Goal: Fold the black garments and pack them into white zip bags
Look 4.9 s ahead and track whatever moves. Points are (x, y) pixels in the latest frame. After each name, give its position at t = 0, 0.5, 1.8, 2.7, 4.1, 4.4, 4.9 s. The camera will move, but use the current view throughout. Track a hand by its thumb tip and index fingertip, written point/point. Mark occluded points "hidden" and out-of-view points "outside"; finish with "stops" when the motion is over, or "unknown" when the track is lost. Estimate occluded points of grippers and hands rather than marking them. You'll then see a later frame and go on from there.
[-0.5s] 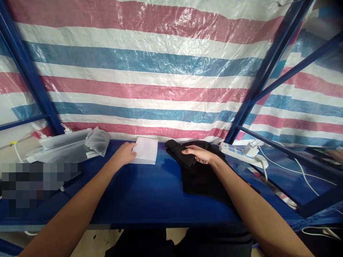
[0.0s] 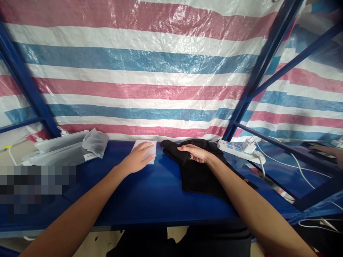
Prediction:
translucent white zip bag: (146, 150) (134, 152) (133, 148) (133, 148) (133, 148) (133, 148) (126, 151)
black garment: (175, 152) (172, 151) (169, 149) (176, 169) (207, 163) stops
flat white zip bag: (147, 161) (131, 161) hidden hidden (126, 167) stops
left hand: (153, 156)/(154, 148) (154, 158)/(153, 154) (147, 152)/(148, 154) (162, 148)/(164, 130) (155, 143)/(154, 140) (150, 156)/(149, 150) (151, 156)/(150, 152)
right hand: (177, 148)/(177, 149) (176, 143)/(171, 148) (205, 126)/(189, 131) (176, 146)/(179, 144) (198, 141)/(199, 139) (160, 150)/(158, 147) (157, 155)/(151, 148)

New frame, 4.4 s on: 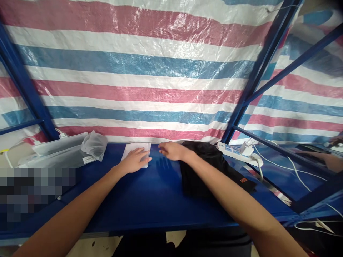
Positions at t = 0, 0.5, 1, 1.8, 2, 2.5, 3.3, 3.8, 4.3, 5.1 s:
translucent white zip bag: (135, 152) (130, 156) (120, 159) stops
translucent white zip bag with label: (95, 146) (95, 146) (97, 144) (152, 149) (149, 150) (149, 154) (152, 150) (149, 151) stops
left hand: (151, 159)/(149, 152) (151, 159)/(150, 155) (104, 139)/(102, 135) (146, 151)/(148, 140) (146, 153)/(144, 143) (147, 155)/(149, 156) (142, 151)/(148, 148) (143, 148)/(147, 150) (143, 152)/(150, 144) (139, 149)/(144, 142)
right hand: (161, 153)/(158, 150) (158, 157)/(151, 151) (158, 158)/(152, 151) (155, 152)/(161, 135) (156, 152)/(158, 136) (153, 155)/(149, 153) (165, 146)/(163, 143) (158, 153)/(151, 148) (155, 155)/(151, 149) (159, 152)/(158, 148)

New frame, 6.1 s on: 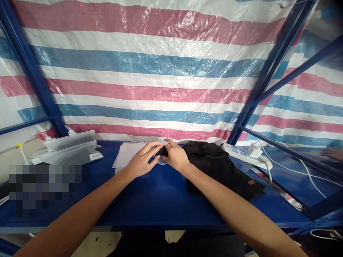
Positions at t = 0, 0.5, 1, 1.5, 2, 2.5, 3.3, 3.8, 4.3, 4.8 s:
translucent white zip bag with label: (162, 153) (164, 145) (166, 141) (160, 141) (159, 142) (161, 144) (154, 161) (148, 152) (140, 148) (138, 146)
black garment with orange logo: (162, 151) (163, 144) (167, 139) (169, 144) (170, 147) (170, 146) (162, 151) (168, 143) (161, 161) (160, 158)
left hand: (157, 156)/(164, 145) (152, 147)/(153, 148) (154, 149)/(154, 151) (146, 142)/(147, 145) (146, 143)/(148, 146) (151, 149)/(151, 151) (148, 142)/(149, 142) (139, 136)/(137, 135) (134, 133)/(134, 134) (123, 129)/(125, 131)
right hand: (163, 157)/(161, 147) (160, 153)/(159, 147) (164, 145)/(163, 142) (169, 146)/(167, 144) (168, 146)/(167, 144) (165, 144)/(166, 145) (162, 160)/(159, 145) (166, 144)/(166, 141) (164, 168)/(156, 159) (163, 165)/(156, 157)

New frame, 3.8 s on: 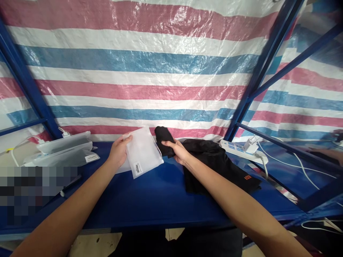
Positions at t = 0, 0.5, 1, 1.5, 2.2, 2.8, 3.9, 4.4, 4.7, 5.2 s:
translucent white zip bag with label: (144, 151) (135, 148) (134, 146) (127, 150) (119, 154) (115, 154) stops
black garment with orange logo: (165, 141) (156, 160) (156, 158) (158, 150) (160, 145) (153, 161) (150, 162) (180, 144) (229, 115) (205, 160)
left hand: (135, 136)/(133, 135) (130, 133)/(131, 133) (118, 130)/(121, 131) (125, 143)/(119, 135) (145, 154)/(142, 156) (147, 150)/(144, 142) (141, 146)/(143, 147) (150, 140)/(149, 134) (214, 178)/(207, 179) (202, 178)/(189, 187)
right hand: (163, 142)/(163, 139) (161, 167)/(153, 158) (160, 164)/(153, 156) (159, 153)/(157, 149) (163, 142)/(162, 142) (154, 160)/(154, 151) (164, 162)/(163, 156) unknown

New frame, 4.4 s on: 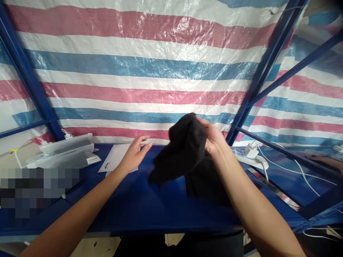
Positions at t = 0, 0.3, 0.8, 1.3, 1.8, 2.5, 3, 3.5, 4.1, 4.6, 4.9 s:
black garment with orange logo: (182, 151) (230, 127) (206, 166) (208, 169) stops
translucent white zip bag: (66, 158) (66, 158) (66, 158) (66, 158) (66, 158) (65, 161) (106, 141) (150, 153) stops
left hand: (151, 144)/(150, 138) (215, 184)/(208, 184) (202, 183)/(190, 191) (140, 150)/(135, 145) (141, 156)/(138, 146) (97, 150)/(96, 146) (109, 136)/(115, 131) (144, 152)/(150, 150) (147, 152)/(146, 149) (147, 152)/(144, 149) (147, 150)/(144, 148)

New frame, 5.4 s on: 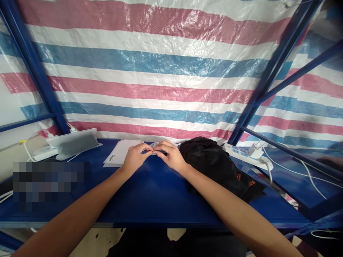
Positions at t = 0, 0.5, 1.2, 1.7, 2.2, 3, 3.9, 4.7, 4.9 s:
translucent white zip bag: (155, 146) (155, 147) (155, 144) (151, 146) (159, 144) (163, 149) (153, 138) (121, 150) (123, 151)
black garment: hidden hidden hidden hidden hidden (167, 152) (174, 132) (173, 136) (172, 137)
left hand: (152, 150)/(152, 151) (153, 150)/(148, 148) (148, 147)/(150, 143) (156, 153)/(158, 152) (143, 143)/(144, 144) (159, 155)/(162, 154) (142, 136)/(143, 142) (120, 139)/(115, 133) (117, 144)/(117, 143)
right hand: (155, 153)/(151, 151) (158, 152)/(155, 151) (165, 147)/(164, 146) (159, 153)/(157, 153) (178, 139)/(175, 139) (162, 156)/(161, 148) (171, 136)/(170, 137) stops

